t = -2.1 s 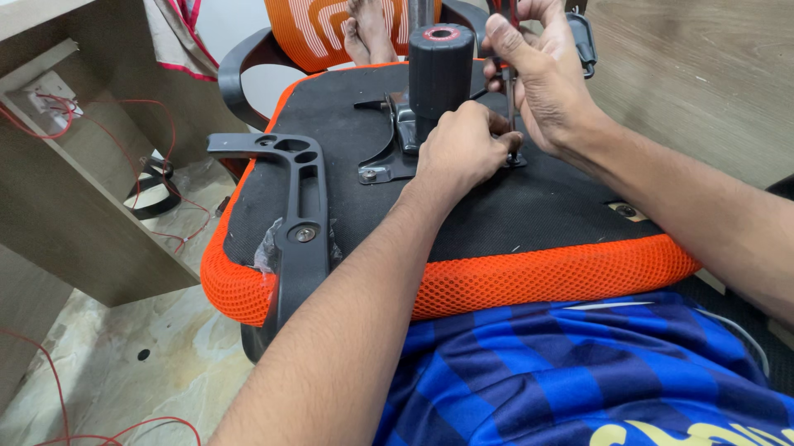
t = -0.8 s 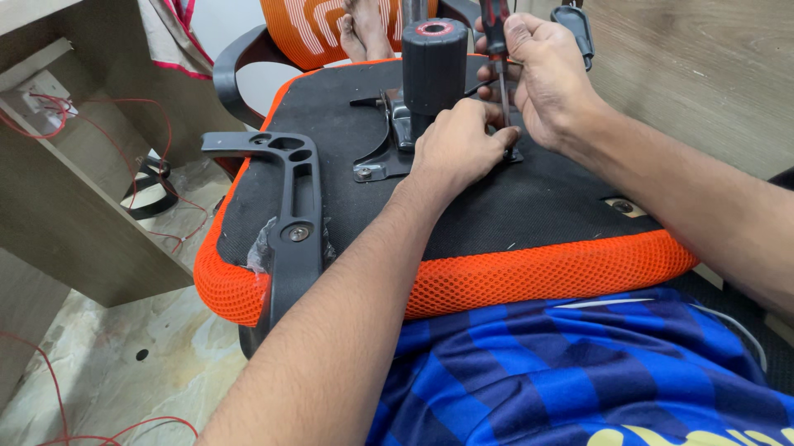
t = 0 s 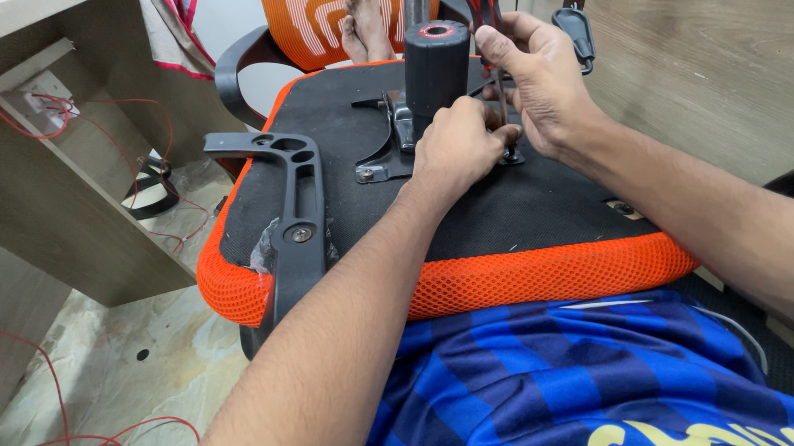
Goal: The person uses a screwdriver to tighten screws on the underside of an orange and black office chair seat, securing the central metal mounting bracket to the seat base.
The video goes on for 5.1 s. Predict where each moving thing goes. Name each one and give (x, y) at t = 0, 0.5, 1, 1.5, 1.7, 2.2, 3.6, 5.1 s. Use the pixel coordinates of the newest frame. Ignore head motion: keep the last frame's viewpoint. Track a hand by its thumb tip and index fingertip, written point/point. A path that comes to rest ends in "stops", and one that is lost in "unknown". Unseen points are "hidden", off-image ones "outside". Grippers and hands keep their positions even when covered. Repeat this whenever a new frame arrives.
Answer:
red and black screwdriver: (494, 59) (495, 59) (494, 58) (490, 58) (496, 58) (489, 57) (502, 51) (508, 52)
right hand: (490, 30)/(479, 26) (484, 44)/(493, 19) (484, 37)/(490, 18) (501, 21)/(486, 31) (489, 27)/(477, 32) (490, 37)/(471, 37) (492, 29)/(500, 15) (528, 28)/(510, 20)

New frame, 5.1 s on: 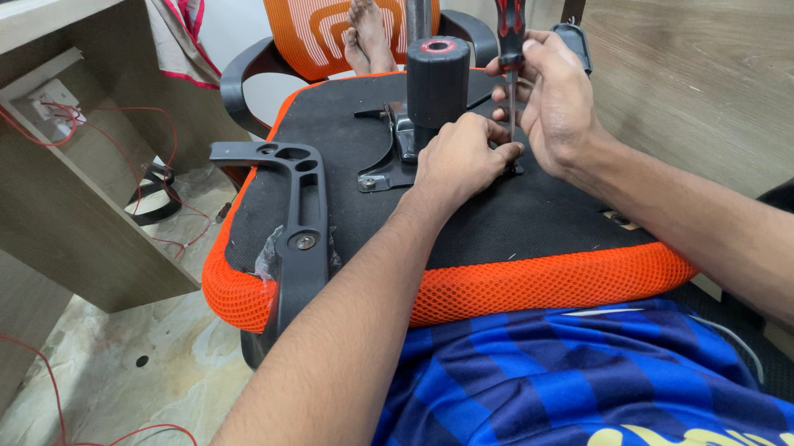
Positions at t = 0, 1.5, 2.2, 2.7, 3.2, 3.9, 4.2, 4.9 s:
red and black screwdriver: (511, 68) (508, 57) (512, 57) (517, 55) (525, 59) (518, 61) (524, 59) (507, 60)
right hand: (531, 46)/(513, 38) (511, 58)/(505, 43) (530, 46)/(514, 46) (517, 52)/(520, 40) (521, 53)/(520, 42) (531, 47)/(511, 36) (515, 45)/(510, 39) (517, 52)/(494, 52)

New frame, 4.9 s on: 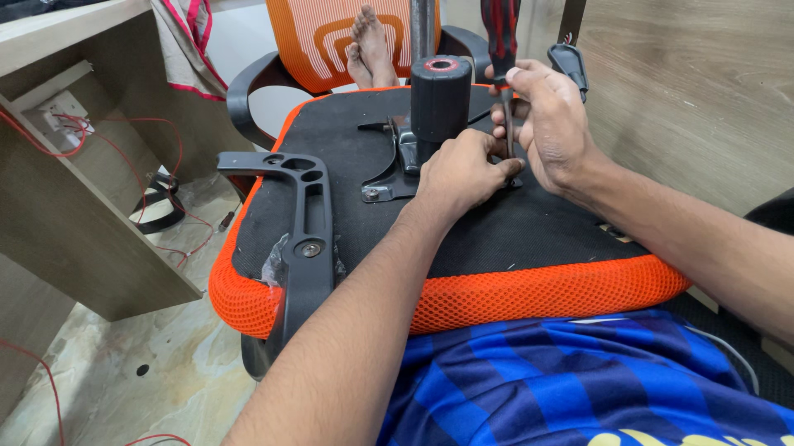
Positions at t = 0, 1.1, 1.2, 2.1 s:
red and black screwdriver: (505, 82) (515, 80) (517, 80) (525, 80)
right hand: (514, 75)/(493, 73) (529, 67)/(529, 52) (514, 70)/(523, 57) (513, 77)/(527, 57)

